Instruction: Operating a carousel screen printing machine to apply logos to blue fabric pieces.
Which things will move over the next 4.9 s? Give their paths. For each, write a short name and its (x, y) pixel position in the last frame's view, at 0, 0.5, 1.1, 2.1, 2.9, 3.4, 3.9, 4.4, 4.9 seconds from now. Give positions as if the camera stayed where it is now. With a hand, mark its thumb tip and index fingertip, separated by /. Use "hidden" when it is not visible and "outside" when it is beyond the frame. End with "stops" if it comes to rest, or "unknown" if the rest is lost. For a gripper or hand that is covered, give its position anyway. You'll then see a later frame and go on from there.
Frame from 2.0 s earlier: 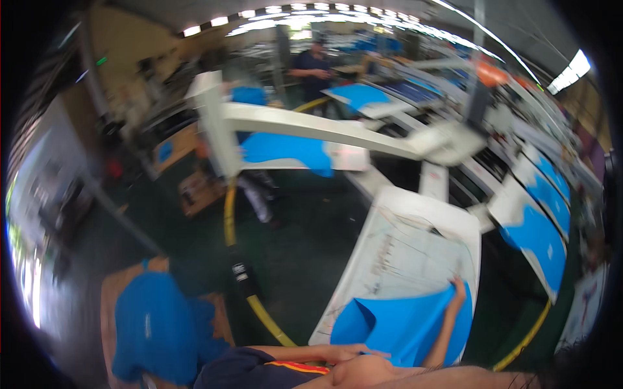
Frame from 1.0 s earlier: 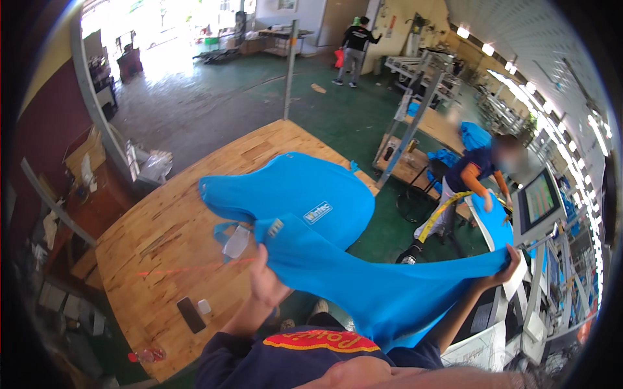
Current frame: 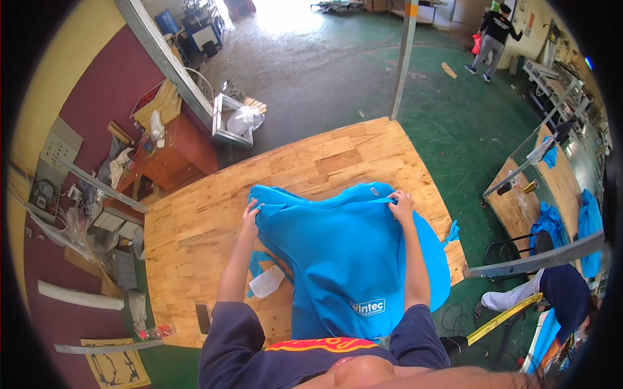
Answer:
blue fabric piece with Wintec logo: (350, 255) (348, 250) (346, 253) (354, 270) (378, 270) (378, 269) (370, 260) stops
left hand: (256, 206)/(258, 200) (247, 198)/(249, 201) (264, 216)/(265, 209) (320, 307)/(318, 307) (396, 217)/(399, 216) (400, 208)/(403, 208) (387, 266)/(398, 256) (329, 340)/(347, 334) (311, 349)/(323, 348)
right hand: (389, 203)/(388, 200) (378, 188)/(382, 189) (365, 237)/(370, 231) (341, 330)/(345, 327) (435, 304)/(433, 304) (433, 289)/(439, 286) (416, 278)/(424, 263) (396, 316)/(409, 303) (390, 329)/(392, 325)

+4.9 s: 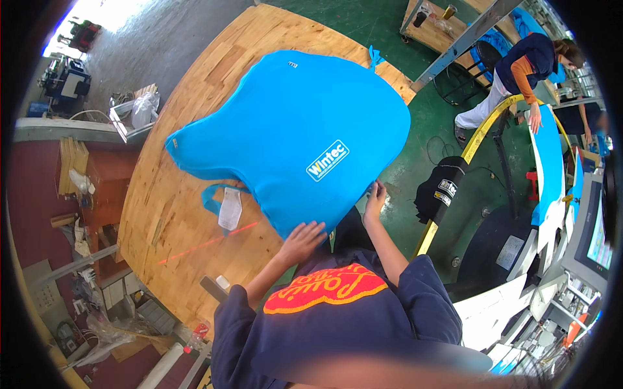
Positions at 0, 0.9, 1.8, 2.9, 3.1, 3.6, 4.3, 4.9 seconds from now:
blue fabric piece with Wintec logo: hidden hidden hidden (459, 329) (459, 329) (459, 332) (441, 347) outside
left hand: (316, 250)/(325, 241) (324, 246)/(334, 239) (205, 147)/(199, 134) (466, 267)/(472, 263) (488, 267)/(476, 266) (509, 265)/(502, 261) (433, 368)/(432, 364) (391, 340)/(414, 350)
right hand: (375, 183)/(376, 179) (395, 171)/(397, 167) (374, 244)/(370, 243) (441, 322)/(446, 319) (440, 327)/(450, 328) (439, 326)/(446, 326) (450, 358)/(455, 357) outside

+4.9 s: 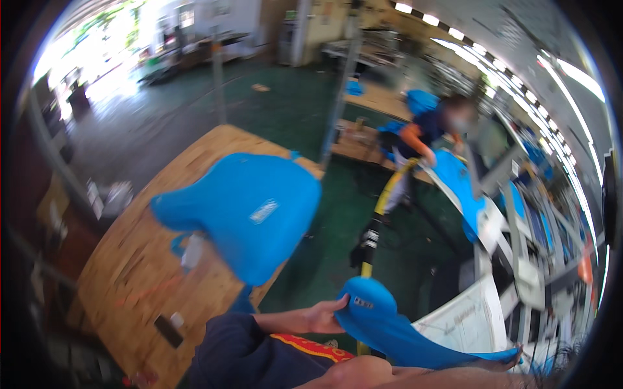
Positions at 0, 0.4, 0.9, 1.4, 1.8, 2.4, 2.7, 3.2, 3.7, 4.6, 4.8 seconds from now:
blue fabric piece with Wintec logo: (419, 342) (305, 271) (215, 175) (230, 200) (229, 205) (226, 199) (234, 204) (239, 204) (247, 201) (256, 204) (255, 205)
left hand: (336, 294)/(368, 304) (188, 245)/(216, 230) (124, 200)/(136, 187) (149, 222)/(154, 219) (148, 224)/(151, 226) (147, 220)/(141, 215) (171, 220)/(168, 212) (167, 215)/(161, 208) (212, 183)/(212, 175) (267, 161)/(268, 159) (252, 165)/(255, 161)
right hand: (445, 309)/(467, 309) (471, 191)/(485, 191) (268, 118)/(264, 112) (237, 162)/(233, 159) (229, 161)/(230, 161) (232, 170)/(231, 163) (259, 257)/(260, 250) (268, 268)/(265, 264) (299, 208)/(300, 206) (315, 187)/(317, 187) (316, 189)/(318, 190)

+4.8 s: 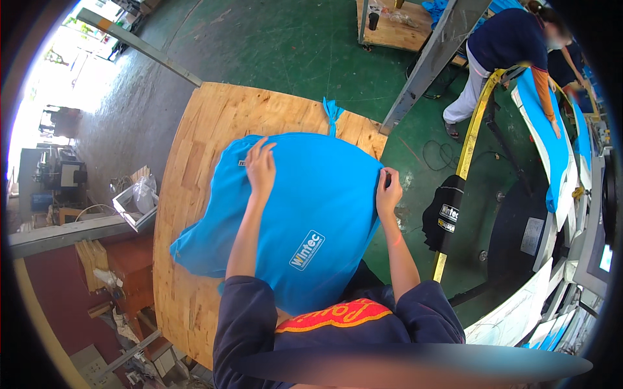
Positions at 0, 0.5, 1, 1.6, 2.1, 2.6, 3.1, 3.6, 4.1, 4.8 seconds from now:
blue fabric piece with Wintec logo: (297, 214) (296, 214) (294, 214) (281, 216) stops
blue fabric piece with Wintec logo: hidden hidden hidden hidden hidden hidden hidden outside outside (503, 341)
left hand: (272, 153)/(274, 145) (235, 149)/(232, 144) (242, 155)/(238, 148) (185, 251)/(176, 245) (193, 246)/(182, 240) (330, 320)/(341, 312) outside outside (451, 377)/(460, 380) (523, 268)/(513, 265)
right hand: (383, 171)/(386, 171) (384, 171)/(385, 170) (383, 172)/(387, 165) (278, 138)/(278, 121) (381, 168)/(392, 153) (385, 218)/(395, 205) (364, 271)/(375, 258) (341, 307)/(342, 301) (440, 333)/(442, 327) (465, 341)/(474, 341)

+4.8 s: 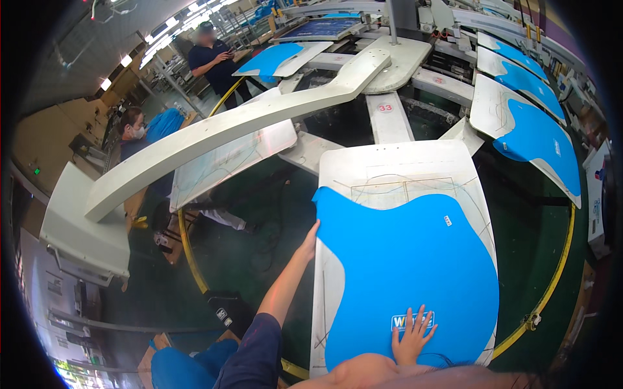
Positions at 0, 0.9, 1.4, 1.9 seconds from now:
blue fabric piece with Wintec logo: (409, 277) outside hidden hidden
left hand: (320, 218)/(331, 223) outside/(379, 383) outside outside
right hand: (397, 330)/(412, 311) (445, 309)/(452, 292) (463, 354)/(477, 330) (101, 383)/(86, 375)

